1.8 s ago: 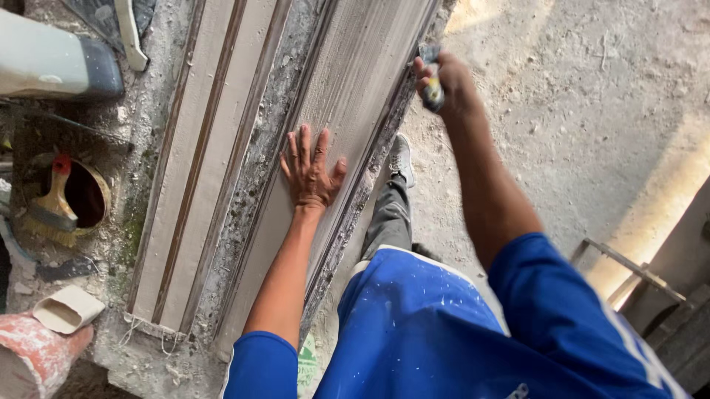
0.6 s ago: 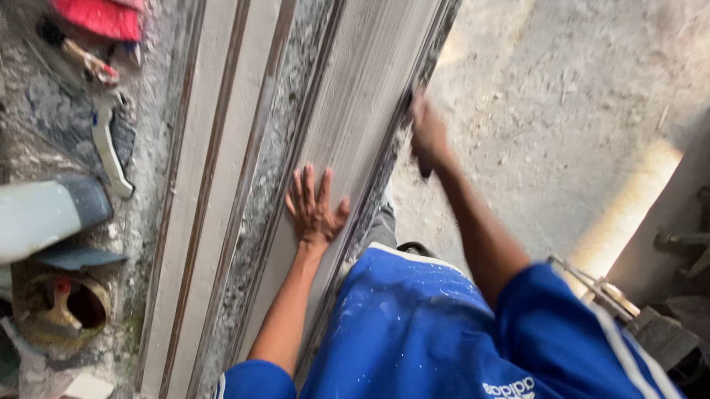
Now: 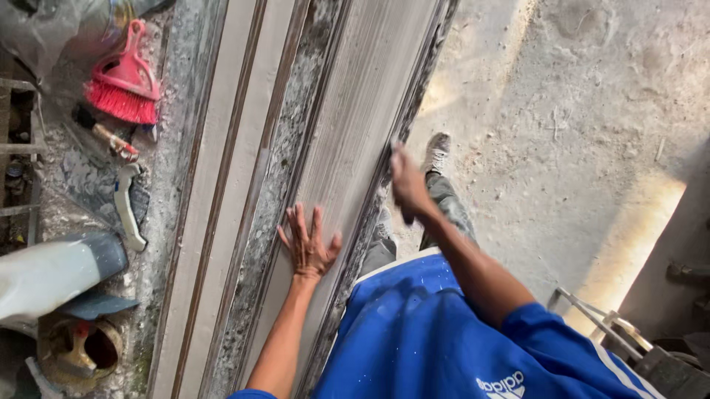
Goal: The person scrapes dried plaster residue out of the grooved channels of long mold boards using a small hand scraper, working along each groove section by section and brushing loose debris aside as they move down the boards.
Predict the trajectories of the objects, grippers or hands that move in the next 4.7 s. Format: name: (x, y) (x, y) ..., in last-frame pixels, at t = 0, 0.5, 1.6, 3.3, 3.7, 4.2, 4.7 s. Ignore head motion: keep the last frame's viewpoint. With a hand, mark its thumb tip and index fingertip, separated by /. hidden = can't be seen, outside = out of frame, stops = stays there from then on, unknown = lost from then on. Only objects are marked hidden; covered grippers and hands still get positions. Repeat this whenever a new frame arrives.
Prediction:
small hand scraper with dark handle: (402, 183) outside outside outside outside outside outside
left hand: (339, 233)/(316, 205) (401, 29)/outside outside outside outside outside outside
right hand: (398, 151)/(398, 141) outside outside outside outside unknown

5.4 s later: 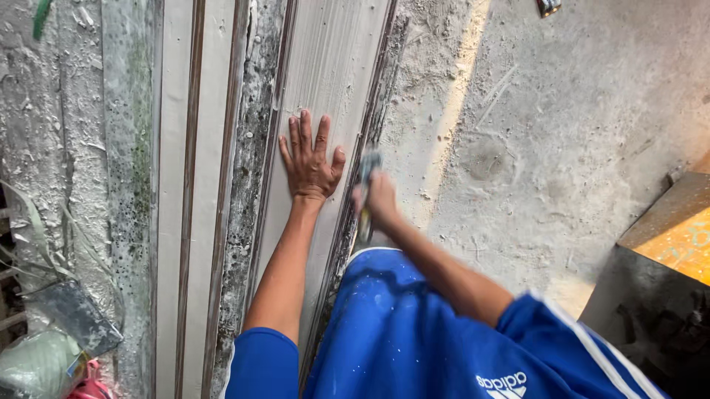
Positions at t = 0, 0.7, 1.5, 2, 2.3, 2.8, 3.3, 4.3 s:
small hand scraper with dark handle: (367, 194) (381, 199) (392, 155) (403, 77) (414, 47) (409, 64) (423, 9) outside
left hand: (340, 147)/(326, 114) (340, 147)/(327, 113) (338, 146)/(324, 114) (339, 149)/(324, 118) (337, 152)/(321, 120) (333, 144)/(306, 115) (330, 3)/outside (326, 4)/outside
right hand: (374, 151)/(360, 162) (376, 168)/(376, 167) (396, 134)/(394, 131) (393, 57)/(386, 63) (401, 22)/(397, 49) (390, 2)/outside (403, 2)/(390, 6) outside

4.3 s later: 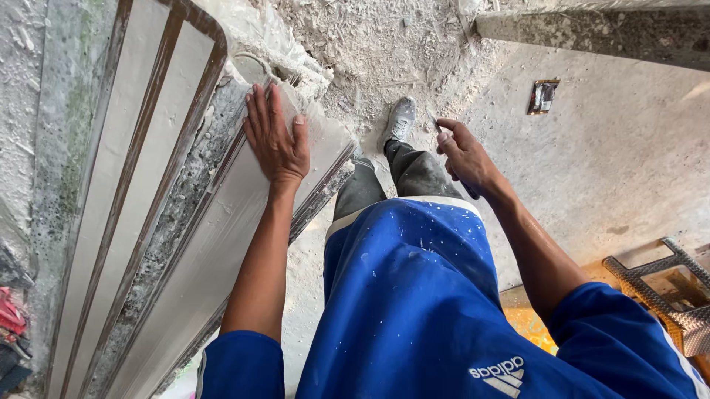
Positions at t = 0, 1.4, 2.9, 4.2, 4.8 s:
small hand scraper with dark handle: (455, 161) (386, 138) (317, 81) (393, 126) (371, 196)
left hand: (301, 116)/(269, 87) (300, 109)/(268, 81) (296, 110)/(259, 82) (287, 124)/(254, 96) (288, 117)/(252, 91)
right hand: (441, 135)/(439, 122) (367, 130)/(360, 122) (306, 93)/(325, 98) (384, 116)/(380, 92) (368, 182)/(374, 168)

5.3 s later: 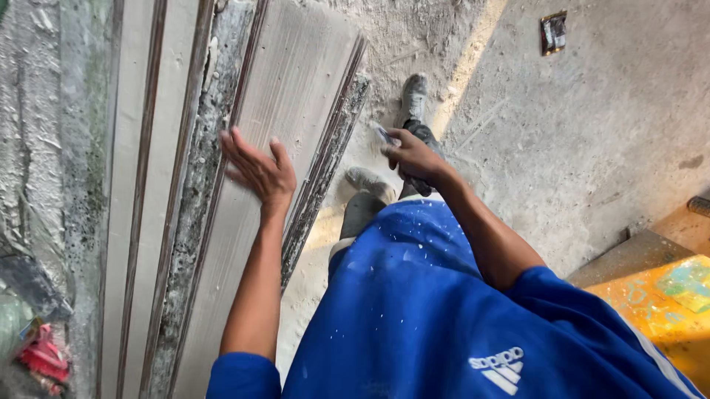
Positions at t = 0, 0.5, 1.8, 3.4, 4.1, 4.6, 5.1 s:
small hand scraper with dark handle: (397, 151) (405, 68) (243, 72) (232, 23) outside outside (223, 45)
left hand: (275, 143)/(234, 132) (300, 150)/(254, 126) (266, 123)/(234, 119) (259, 131)/(243, 125) (264, 129)/(248, 125) (256, 126)/(244, 122) (258, 129)/(242, 125)
right hand: (387, 153)/(388, 143) (398, 62)/(404, 68) (238, 87)/(234, 79) (249, 28)/(216, 30) outside outside (228, 21)/(233, 42)

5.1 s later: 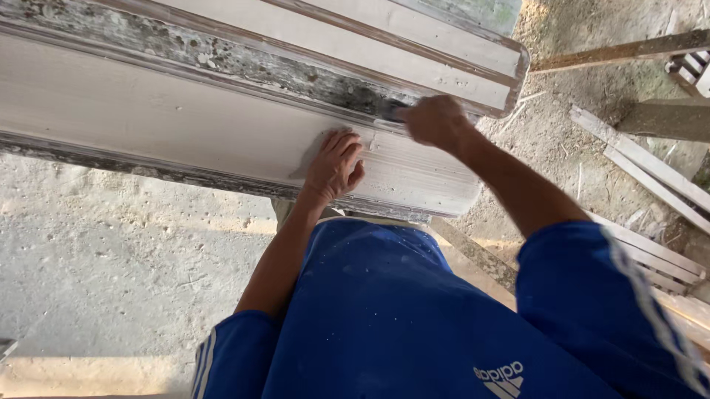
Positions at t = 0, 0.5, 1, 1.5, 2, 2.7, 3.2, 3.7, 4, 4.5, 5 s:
small hand scraper with dark handle: (404, 112) (459, 133) (548, 109) (430, 31) (543, 76) (507, 145) (535, 131) (507, 145) (560, 126) (486, 28) (470, 14)
left hand: (360, 164)/(359, 148) (356, 164)/(355, 149) (361, 151)/(355, 141) (359, 154)/(350, 142) (356, 153)/(347, 142) (350, 149)/(344, 138) (345, 147)/(343, 138) (343, 147)/(340, 139) stops
right hand: (424, 123)/(406, 119) (477, 145)/(476, 140) (543, 112)/(546, 99) (440, 31)/(435, 35) (541, 76)/(538, 73) (506, 151)/(500, 151) (546, 138)/(534, 131) (520, 147)/(511, 142) (555, 128)/(550, 122) (466, 31)/(480, 35) outside

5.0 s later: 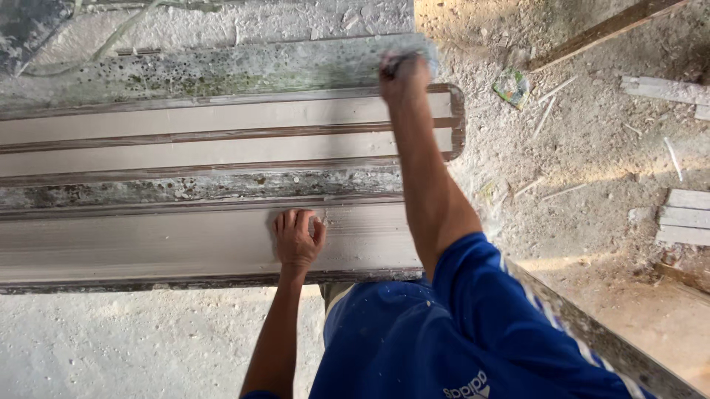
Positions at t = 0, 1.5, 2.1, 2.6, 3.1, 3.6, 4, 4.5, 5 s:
small hand scraper with dark handle: (404, 62) (445, 122) (380, 173) (484, 172) (584, 169) (441, 165) (238, 153) (317, 146) (172, 144)
left hand: (317, 221)/(311, 214) (319, 210)/(313, 209) (284, 209)/(276, 201) (206, 210)/(174, 225) (211, 211)/(179, 220) (209, 207)/(180, 218) (212, 201)/(185, 214) (222, 196)/(189, 213) (174, 203)/(145, 213)
right hand: (405, 47)/(398, 47) (445, 129)/(438, 112) (395, 182)/(386, 167) (464, 171)/(461, 162) (530, 172)/(538, 168) (430, 180)/(407, 168) (241, 167)/(222, 168) (308, 158)/(296, 154) (171, 158)/(160, 156)

